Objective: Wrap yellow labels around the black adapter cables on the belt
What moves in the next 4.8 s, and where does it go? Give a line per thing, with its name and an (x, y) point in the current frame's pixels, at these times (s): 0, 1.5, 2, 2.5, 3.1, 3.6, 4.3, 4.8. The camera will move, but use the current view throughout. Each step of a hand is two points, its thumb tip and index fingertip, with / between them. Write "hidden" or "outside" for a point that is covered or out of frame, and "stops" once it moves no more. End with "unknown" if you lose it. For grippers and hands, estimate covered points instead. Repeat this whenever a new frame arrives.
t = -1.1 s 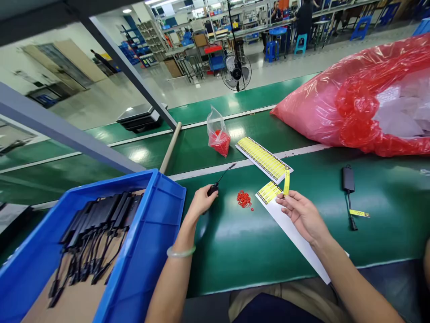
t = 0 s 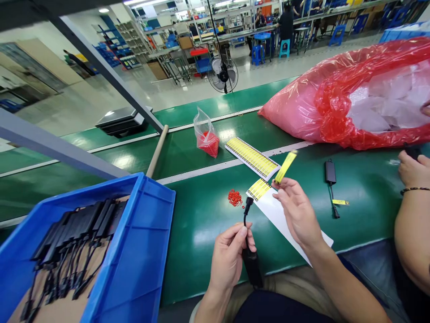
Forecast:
yellow label: (286, 167) (241, 228) (239, 232) (237, 234) (242, 235) stops
black adapter with cable: (252, 266) (248, 251) (246, 264) (245, 250) (251, 236) (251, 250) (248, 247) (246, 249)
left hand: (249, 227)/(253, 226) (248, 232)/(250, 232) (246, 235)/(247, 235) (246, 238)/(248, 237) (239, 242)/(239, 236) (232, 236)/(234, 239) stops
right hand: (277, 192)/(279, 185) (252, 225)/(253, 229) (249, 232)/(253, 242) (246, 229)/(248, 226) (249, 229)/(250, 232) (251, 232)/(254, 233) (252, 234)/(255, 238) (252, 237)/(255, 240)

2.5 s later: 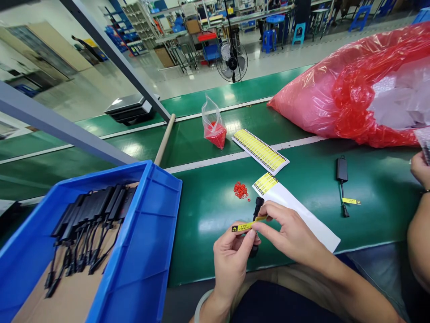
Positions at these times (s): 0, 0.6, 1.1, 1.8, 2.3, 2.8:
yellow label: (245, 227) (250, 228) stops
black adapter with cable: (253, 244) (261, 231) (262, 244) stops
left hand: (253, 232)/(255, 230) (246, 234)/(247, 229) (240, 228)/(242, 232) stops
right hand: (253, 223)/(256, 219) (258, 223)/(259, 226) (260, 226)/(263, 228) (261, 228)/(264, 232) (260, 231)/(264, 235) (261, 228)/(264, 226)

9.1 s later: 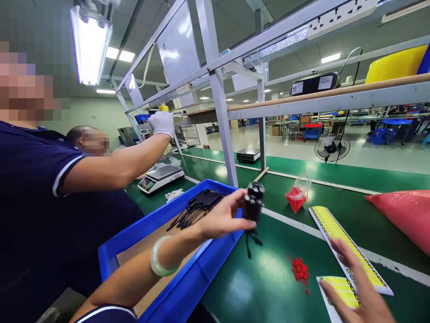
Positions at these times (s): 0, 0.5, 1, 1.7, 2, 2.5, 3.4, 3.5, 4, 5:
bunch of black adapters: (253, 205) (253, 269) (245, 283) (245, 283) (246, 285) (246, 285) (246, 285) (246, 285) (246, 285) (243, 283)
bunch of black adapters: hidden hidden (211, 197) (211, 199) (209, 192) (284, 186) (257, 243) stops
left hand: (255, 226)/(257, 199) (238, 213)/(238, 209) (222, 205)/(220, 201) (218, 200)/(215, 197) (222, 187)/(216, 184) (290, 195)/(286, 179) (253, 272)/(253, 261) (262, 285)/(265, 278) outside (297, 311)/(303, 313)
right hand: (309, 276)/(321, 238) (262, 293)/(254, 256) (254, 298)/(247, 269) (254, 300)/(250, 269) (259, 295)/(261, 260) (288, 233)/(292, 217) (292, 265)/(292, 254) (303, 268)/(302, 263) (312, 295)/(310, 297) (314, 306)/(309, 309)

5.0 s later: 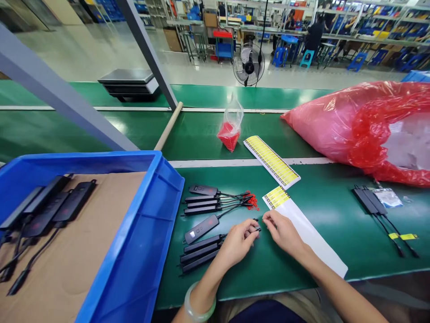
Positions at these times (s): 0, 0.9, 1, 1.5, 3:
left hand: (258, 233)/(261, 230) (261, 234)/(266, 230) (260, 234)/(265, 231) (254, 231)/(258, 227) (259, 228)/(262, 219)
right hand: (267, 220)/(265, 223) (265, 229)/(261, 227) (265, 231)/(259, 228) (265, 210)/(263, 210) (263, 221)/(260, 222)

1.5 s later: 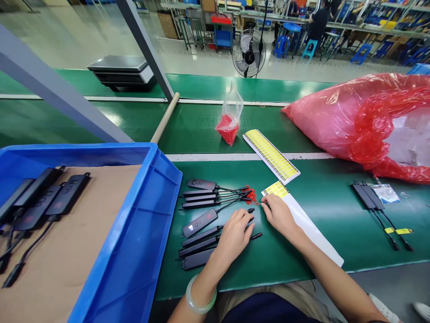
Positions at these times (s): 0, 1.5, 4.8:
left hand: (253, 225)/(257, 221) (258, 222)/(261, 213) unknown
right hand: (264, 204)/(262, 204) (262, 216)/(259, 216) unknown

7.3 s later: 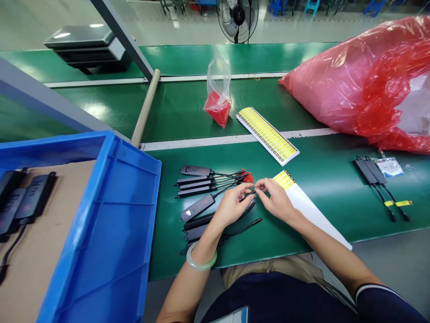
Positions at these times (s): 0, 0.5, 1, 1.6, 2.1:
left hand: (253, 197)/(256, 187) (250, 197)/(254, 195) (243, 188)/(244, 185) (248, 188)/(250, 185) (251, 193)/(253, 190)
right hand: (258, 189)/(255, 189) (255, 194)/(250, 192) (254, 180)/(254, 181) (277, 192)/(275, 195) (286, 208)/(283, 213)

